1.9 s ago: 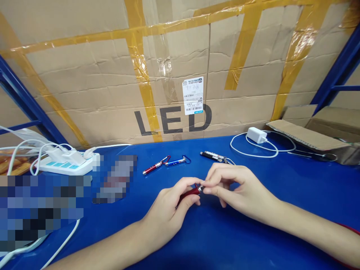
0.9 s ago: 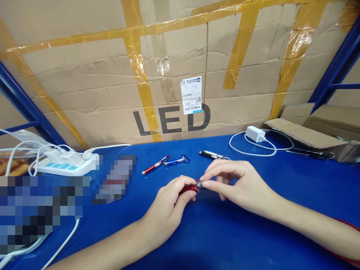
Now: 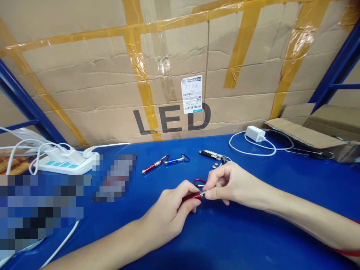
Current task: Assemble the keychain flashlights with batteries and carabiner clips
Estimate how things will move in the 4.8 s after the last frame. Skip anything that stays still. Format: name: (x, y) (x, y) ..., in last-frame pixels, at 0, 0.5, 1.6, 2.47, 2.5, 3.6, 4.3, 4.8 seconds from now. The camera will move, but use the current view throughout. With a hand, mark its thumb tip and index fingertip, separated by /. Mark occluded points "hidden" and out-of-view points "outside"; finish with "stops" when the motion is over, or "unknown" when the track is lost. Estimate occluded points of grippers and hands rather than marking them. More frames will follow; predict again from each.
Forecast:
red flashlight body: (191, 196) (191, 196) (187, 194) (190, 200) (190, 201) (189, 193) (183, 187) (182, 186)
silver flashlight end cap: (203, 194) (202, 194) (199, 191) (203, 201) (203, 201) (203, 192) (217, 195) hidden
left hand: (195, 198)/(200, 203) (196, 197)/(199, 200) (194, 194)/(206, 189) (196, 203)/(205, 204) (195, 202)/(205, 204) (195, 194)/(198, 196) (191, 185)/(195, 183) (189, 184)/(195, 184)
right hand: (200, 202)/(205, 195) (201, 203)/(211, 198) (205, 197)/(200, 192) (206, 200)/(206, 207) (206, 200)/(206, 207) (206, 197)/(202, 194) (200, 181)/(200, 184) (203, 207)/(203, 195)

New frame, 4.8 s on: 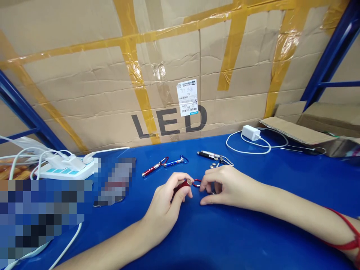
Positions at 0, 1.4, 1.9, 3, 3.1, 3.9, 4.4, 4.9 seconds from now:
red flashlight body: (181, 186) (184, 194) stops
silver flashlight end cap: hidden hidden (202, 199) (201, 197) (201, 197) (202, 195) (202, 194) (199, 192)
left hand: (187, 184)/(193, 184) (191, 194)/(197, 196) (191, 195)/(198, 195) (192, 195)/(198, 194) (192, 196)/(199, 193) (193, 195)/(199, 192) (192, 195)/(199, 194) (193, 196)/(199, 195)
right hand: (201, 206)/(201, 194) (199, 200)/(192, 204) (195, 207)/(197, 203) (198, 199)/(196, 201) (197, 199)/(197, 202) (197, 194)/(195, 203) (201, 193)/(197, 200) (195, 192)/(194, 201)

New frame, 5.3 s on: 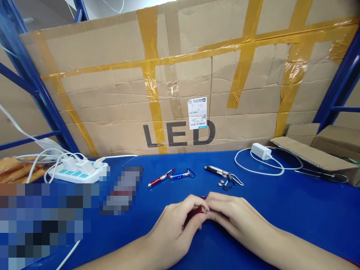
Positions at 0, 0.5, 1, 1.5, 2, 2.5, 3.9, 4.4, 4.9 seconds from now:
silver flashlight end cap: hidden hidden hidden hidden hidden hidden (206, 204) (211, 215) (208, 215)
left hand: (202, 212)/(208, 214) (202, 213)/(209, 214) (203, 213)/(208, 213) (202, 212)/(208, 213) (203, 213)/(209, 214) (202, 212)/(209, 213) (200, 207)/(206, 213) (208, 216)/(215, 215) (203, 214)/(217, 215)
right hand: (203, 209)/(202, 222) (204, 214)/(201, 223) (205, 215)/(201, 223) (206, 209)/(202, 215) (205, 207)/(203, 209) (205, 207)/(207, 212) (209, 201)/(202, 201) (210, 224)/(212, 209) (205, 223)/(210, 203)

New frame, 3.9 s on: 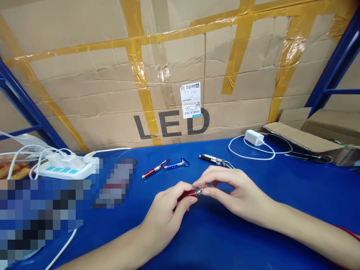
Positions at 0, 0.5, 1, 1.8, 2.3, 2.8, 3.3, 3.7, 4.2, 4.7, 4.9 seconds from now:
red flashlight body: (187, 194) (192, 202) (192, 201) (191, 204) (191, 204) (190, 204) (188, 201) (194, 211) (187, 197) (188, 201) (189, 205)
silver flashlight end cap: (199, 191) (203, 202) (201, 202) (202, 206) (202, 205) (202, 203) (202, 198) (207, 212) (199, 197) (201, 201) (202, 205)
left hand: (193, 195)/(199, 199) (200, 203)/(207, 201) (196, 201)/(210, 201) (196, 205)/(206, 210) (195, 204)/(198, 214) (198, 204)/(201, 206) (198, 203)/(202, 199) (202, 214)/(215, 208) (196, 196)/(204, 201) (198, 201)/(206, 209) (200, 207)/(207, 212)
right hand: (202, 189)/(194, 189) (203, 210)/(205, 196) (198, 210)/(203, 190) (204, 201)/(205, 206) (202, 204)/(209, 209) (201, 203)/(209, 211) (200, 205)/(210, 203) (203, 226)/(222, 206) (204, 201)/(201, 197) (209, 194)/(204, 199) (208, 199)/(208, 207)

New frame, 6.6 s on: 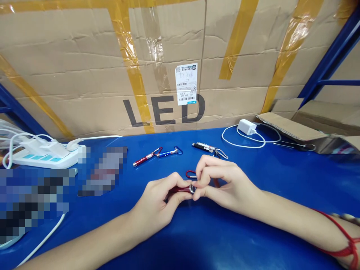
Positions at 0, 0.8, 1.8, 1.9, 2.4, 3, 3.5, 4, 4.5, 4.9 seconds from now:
red flashlight body: (180, 190) (179, 187) (178, 182) (178, 182) (180, 187) (182, 190) (177, 184) (178, 186) (181, 190) (186, 197)
silver flashlight end cap: (192, 189) (191, 185) (190, 180) (189, 179) (192, 185) (193, 189) (189, 181) (189, 182) (193, 190) (196, 198)
left hand: (187, 190)/(188, 197) (187, 187)/(189, 191) (187, 184)/(193, 181) (187, 184)/(193, 180) (187, 189)/(187, 193) (189, 192)/(200, 189) (185, 184)/(192, 182) (183, 185)/(188, 188) (186, 188)/(193, 192) (192, 196)/(204, 197)
right hand: (190, 189)/(199, 195) (188, 185)/(201, 192) (189, 182)/(192, 174) (189, 186)/(190, 176) (189, 187)/(194, 190) (189, 195)/(201, 185) (190, 186)/(193, 181) (190, 188)/(199, 192) (187, 196)/(198, 196) (191, 207)/(199, 199)

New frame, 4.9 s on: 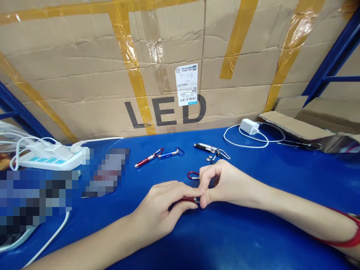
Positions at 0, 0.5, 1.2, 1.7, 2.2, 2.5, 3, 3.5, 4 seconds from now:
red flashlight body: (188, 199) (181, 188) (183, 186) (187, 190) (186, 193) (187, 190) (188, 190) (186, 186) (180, 179)
silver flashlight end cap: (198, 200) (192, 185) (192, 185) (196, 189) (195, 192) (195, 189) (199, 187) (195, 185) (191, 174)
left hand: (194, 198)/(206, 198) (188, 187)/(197, 188) (186, 186)/(198, 187) (188, 191)/(198, 199) (187, 194)/(198, 197) (188, 191)/(196, 192) (189, 189)/(199, 193) (187, 187)/(196, 187) (185, 180)/(192, 178)
right hand: (193, 209)/(201, 201) (192, 192)/(195, 182) (202, 176)/(198, 187) (201, 186)/(203, 197) (189, 202)/(208, 200) (188, 198)/(204, 195) (191, 205)/(208, 201) (187, 186)/(202, 193) (193, 175)/(194, 180)

